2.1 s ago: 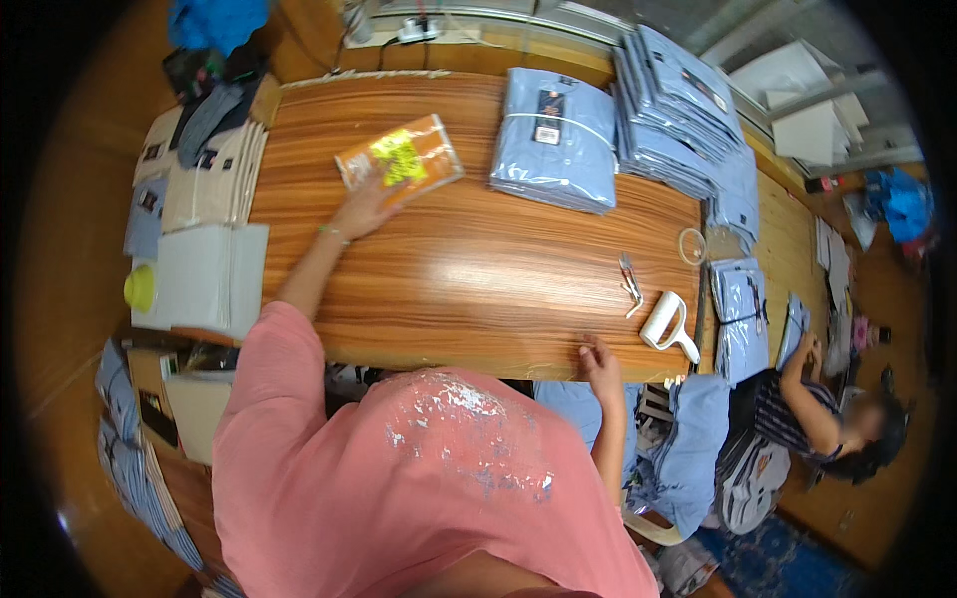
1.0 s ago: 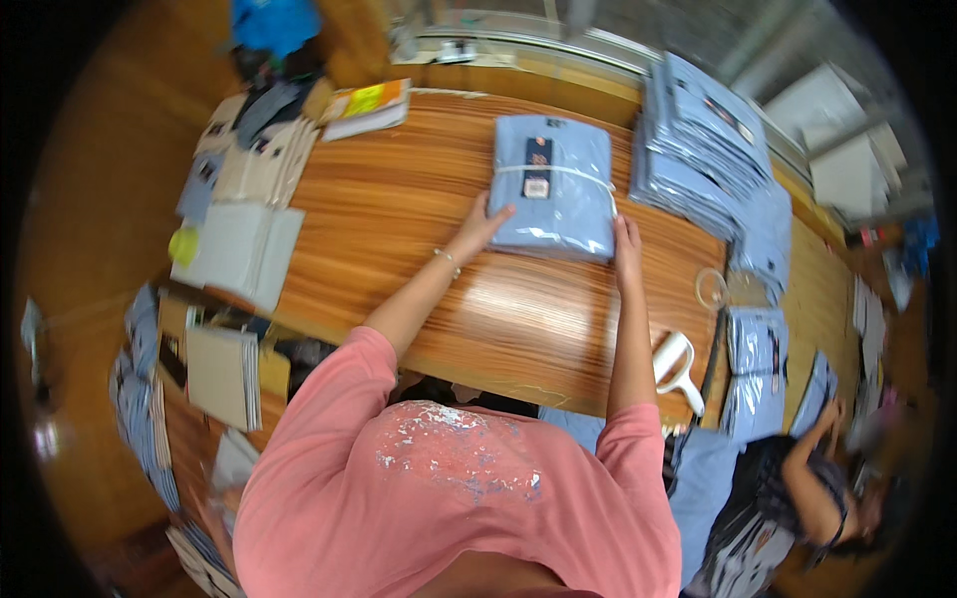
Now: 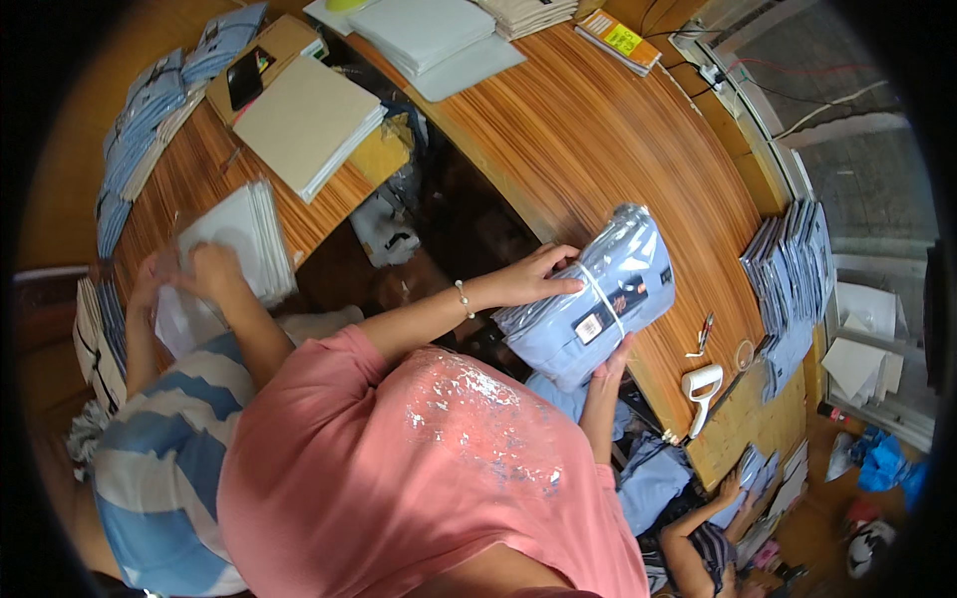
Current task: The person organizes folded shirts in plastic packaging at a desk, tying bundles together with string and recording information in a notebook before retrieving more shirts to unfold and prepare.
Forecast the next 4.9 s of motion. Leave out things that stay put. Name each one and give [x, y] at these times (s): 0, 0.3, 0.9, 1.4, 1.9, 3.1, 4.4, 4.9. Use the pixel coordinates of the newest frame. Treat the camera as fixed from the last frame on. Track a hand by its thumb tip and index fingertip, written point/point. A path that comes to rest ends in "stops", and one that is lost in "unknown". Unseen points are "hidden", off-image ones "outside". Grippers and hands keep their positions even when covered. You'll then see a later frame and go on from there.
bundle of packaged blue shirts tied with white string: [592, 299] [547, 296] hidden hidden hidden hidden [523, 185] [539, 167]
left hand: [576, 287]/[573, 256] [490, 269]/[508, 260] unknown
right hand: [627, 332]/[610, 306] [577, 321]/[586, 292] [589, 294]/[623, 271] [584, 310]/[610, 275] [590, 312]/[615, 274] [508, 295]/[527, 287] [532, 284]/[543, 284] [534, 287]/[540, 288]

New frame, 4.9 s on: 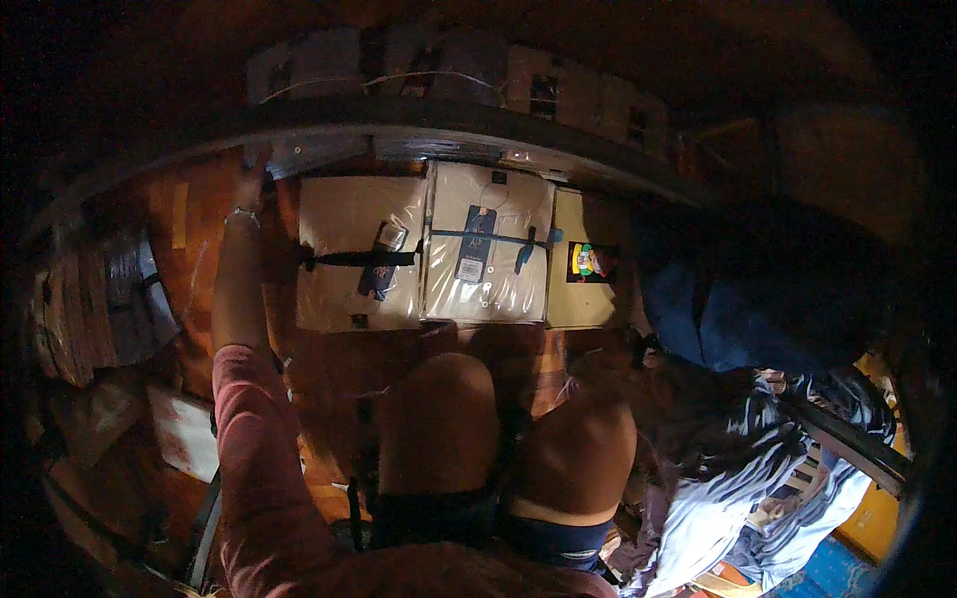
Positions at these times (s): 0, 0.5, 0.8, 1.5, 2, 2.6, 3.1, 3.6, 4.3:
left hand: [271, 153]/[263, 148] [256, 151]/[254, 147] [281, 149]/[271, 144] [443, 327]/[430, 300] [501, 378]/[497, 342] [448, 319]/[447, 294] [419, 479]/[417, 451] outside unknown
right hand: [557, 413]/[573, 402] [567, 418]/[575, 413] [567, 415]/[573, 412] [661, 465]/[683, 447] unknown

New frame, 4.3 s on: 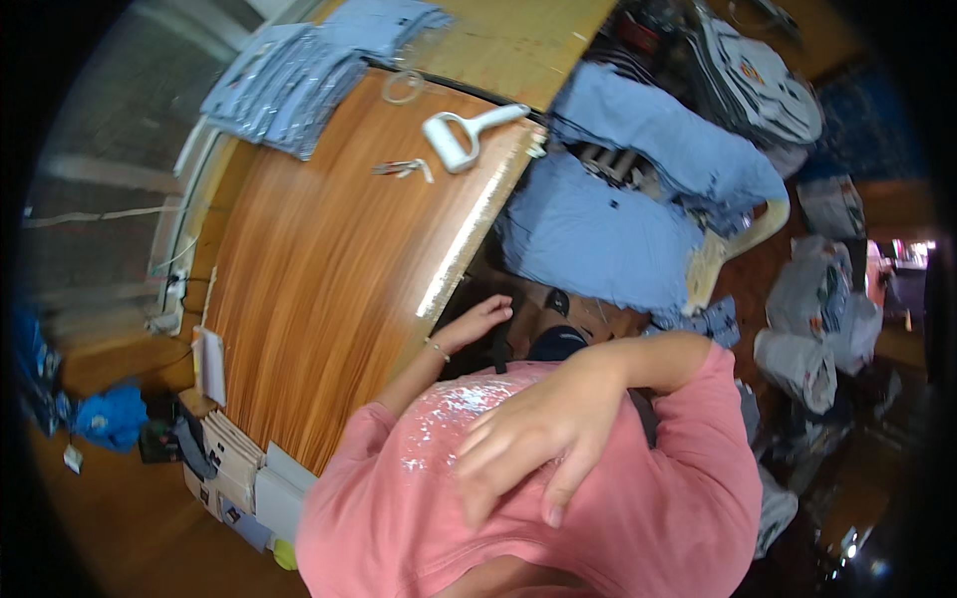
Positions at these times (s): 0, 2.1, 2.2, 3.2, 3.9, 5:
light blue long-sleeved shirt with tag: [598, 232] [604, 319] [604, 321] [246, 355] [280, 313] [287, 329]
left hand: [509, 311]/[513, 303] [514, 322]/[521, 315] [509, 323]/[519, 314] [147, 369]/[143, 360] [326, 387]/[324, 385] [321, 463]/[327, 454]
right hand: [534, 543]/[513, 521] [685, 325]/[681, 314] [688, 321]/[683, 311] [356, 491]/[303, 489] [358, 186]/[343, 177] [414, 153]/[394, 158]

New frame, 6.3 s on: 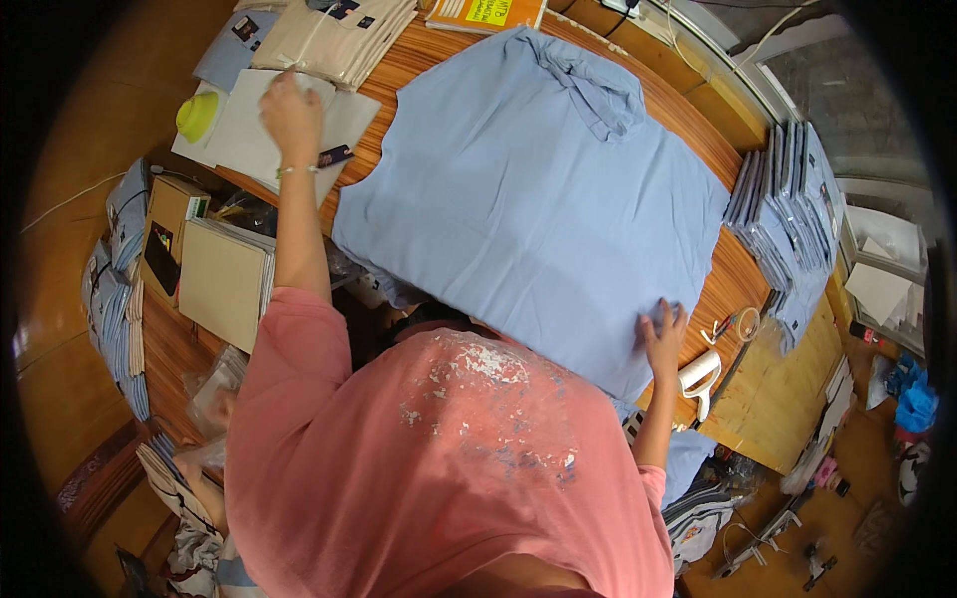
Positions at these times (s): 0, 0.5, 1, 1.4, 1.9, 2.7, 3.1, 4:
light blue long-sleeved shirt with tag: [538, 209] [548, 192] [545, 165] [557, 173] [549, 206] [552, 214] [546, 215] [555, 213]
left hand: [306, 85]/[295, 67] [411, 45]/[408, 48] [404, 50]/[400, 57] [419, 36]/[413, 42] [473, 90]/[481, 69] [394, 185]/[375, 154] [387, 191]/[387, 179] [410, 112]/[395, 89]
right hand: [646, 320]/[665, 299] [686, 199]/[705, 189] [711, 92]/[710, 90] [701, 181]/[715, 173] [688, 231]/[708, 222] [655, 311]/[680, 299] unknown

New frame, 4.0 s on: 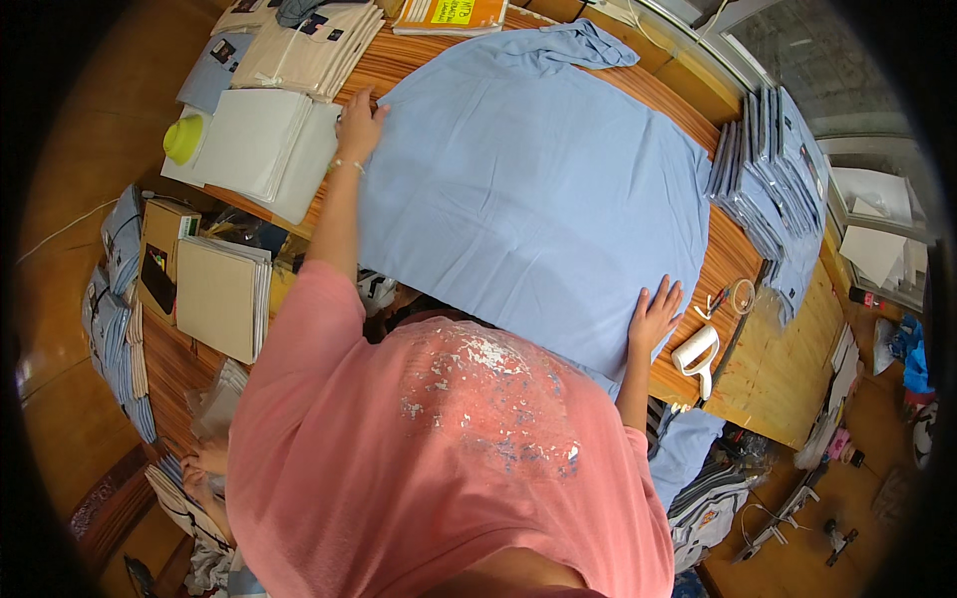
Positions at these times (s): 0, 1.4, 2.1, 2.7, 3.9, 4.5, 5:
light blue long-sleeved shirt with tag: [535, 202] [550, 188] [529, 191] [512, 183] stops
beige cardboard sheet: [217, 298] [217, 298] [217, 298] [329, 140] [418, 157] [406, 160] [389, 162]
left hand: [389, 116]/[373, 95] [461, 80]/[462, 56] [409, 134]/[408, 103] [317, 182]/[312, 174] [412, 215]/[414, 171] [416, 208]/[416, 177] [413, 209]/[411, 178]

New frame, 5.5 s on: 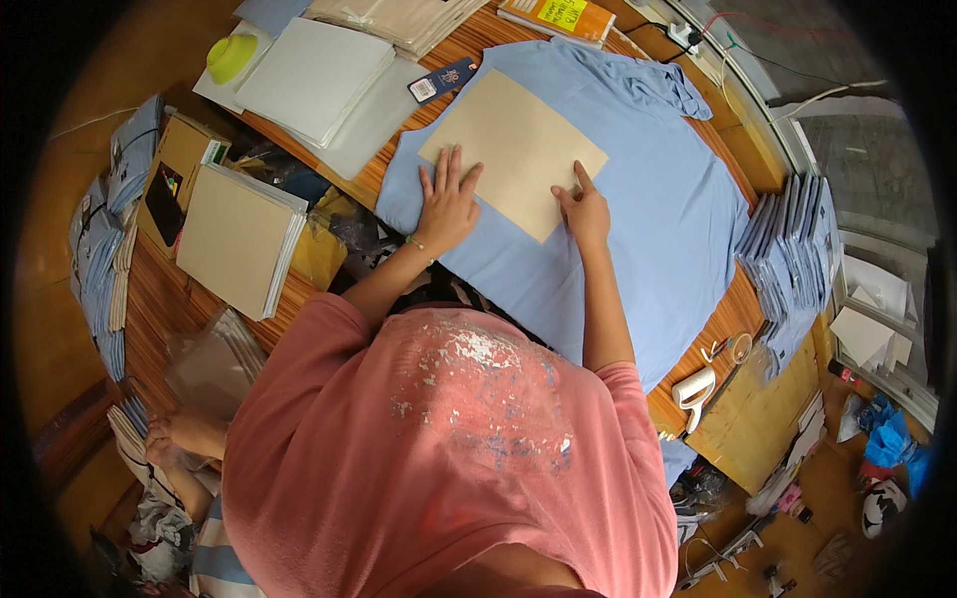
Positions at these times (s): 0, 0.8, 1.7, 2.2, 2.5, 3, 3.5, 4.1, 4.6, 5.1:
light blue long-sleeved shirt with tag: [591, 206] [576, 225] [619, 214] [637, 200] [646, 206] [622, 229] [581, 199] [567, 195] [578, 188] [611, 226]
beige cardboard sheet: [513, 154] [472, 125] stops
left hand: [471, 197]/[476, 164] [429, 238]/[440, 240] [564, 195]/[576, 186] [586, 169]/[587, 161] [590, 169]/[594, 161] [572, 200]/[577, 189] [479, 134]/[467, 133] [470, 165]/[472, 140] [487, 189]/[487, 190] [427, 174]/[441, 179]
right hand: [555, 193]/[580, 170] [595, 398]/[599, 391] [699, 331]/[696, 318] [706, 327]/[698, 312] [699, 315]/[715, 316] [652, 327]/[680, 323] [567, 76]/[576, 61] [688, 52]/[692, 57] [725, 203]/[724, 196] [641, 329]/[644, 325]

